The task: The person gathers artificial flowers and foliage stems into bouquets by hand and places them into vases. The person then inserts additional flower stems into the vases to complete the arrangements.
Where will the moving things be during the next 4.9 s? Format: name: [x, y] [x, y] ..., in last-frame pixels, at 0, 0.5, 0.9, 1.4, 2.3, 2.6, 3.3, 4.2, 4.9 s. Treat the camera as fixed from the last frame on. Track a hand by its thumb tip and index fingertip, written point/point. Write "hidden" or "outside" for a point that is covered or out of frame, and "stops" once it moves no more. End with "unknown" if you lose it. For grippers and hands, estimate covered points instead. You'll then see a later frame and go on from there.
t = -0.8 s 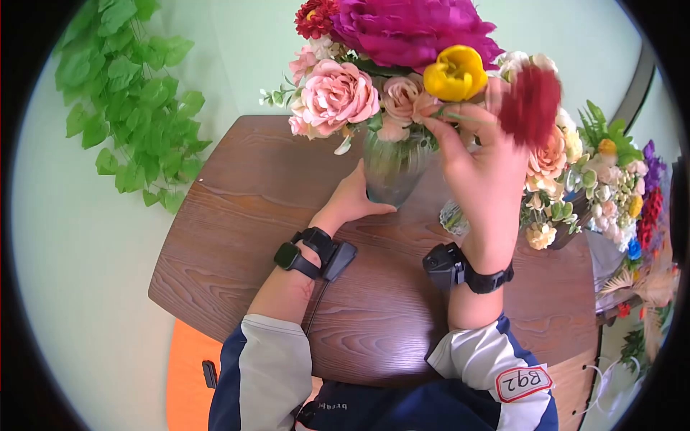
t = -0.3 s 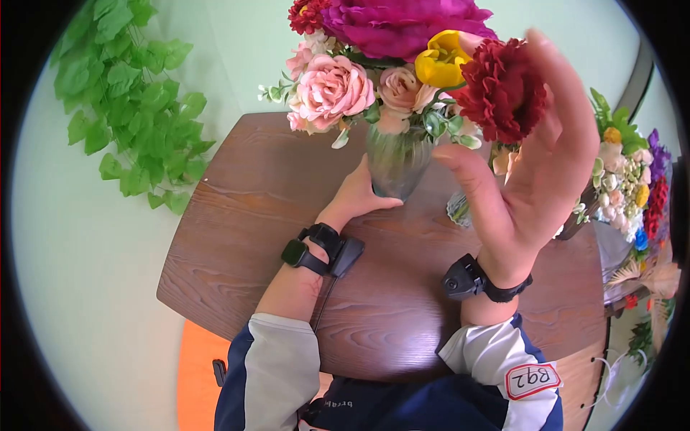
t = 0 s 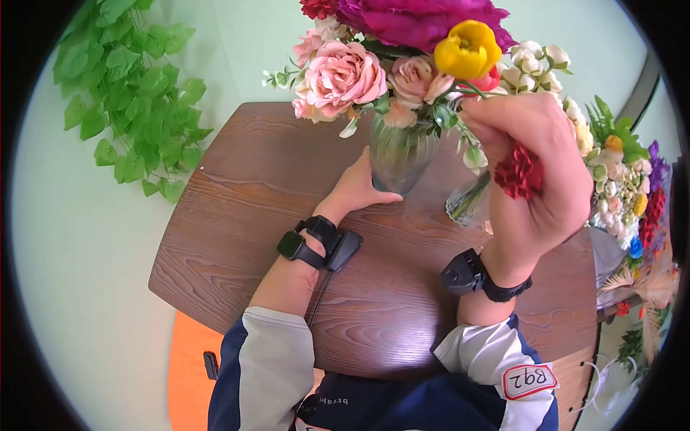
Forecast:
dark red artificial flower: [520, 172] [476, 133] [485, 117] [427, 134] [472, 105] [431, 127] [464, 89] [504, 144] [495, 161]
right hand: [480, 121]/[489, 106] [455, 117]/[445, 95] [459, 109]/[478, 91] [435, 106]/[442, 97] [445, 126]/[453, 121] [446, 116]/[444, 107] [462, 109]/[462, 105] [470, 131]/[484, 131] [456, 138]/[474, 144]

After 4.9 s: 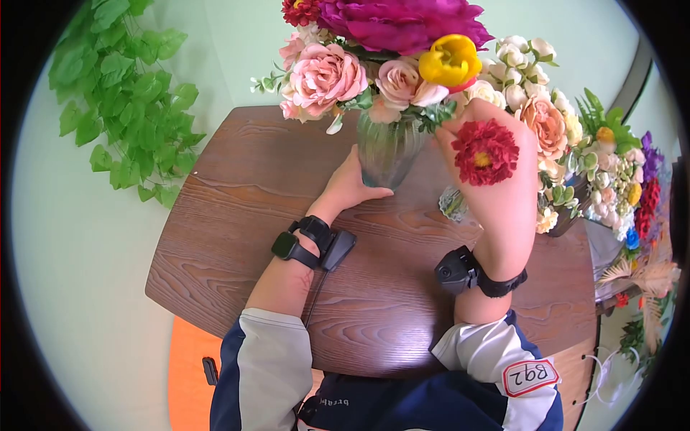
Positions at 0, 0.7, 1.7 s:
dark red artificial flower: [484, 153] [456, 162] [466, 127]
left hand: [389, 191]/[369, 143] [385, 189]/[365, 141] [379, 182]/[353, 142]
right hand: [445, 132]/[463, 137] [430, 133]/[443, 126] [405, 102]/[410, 93]

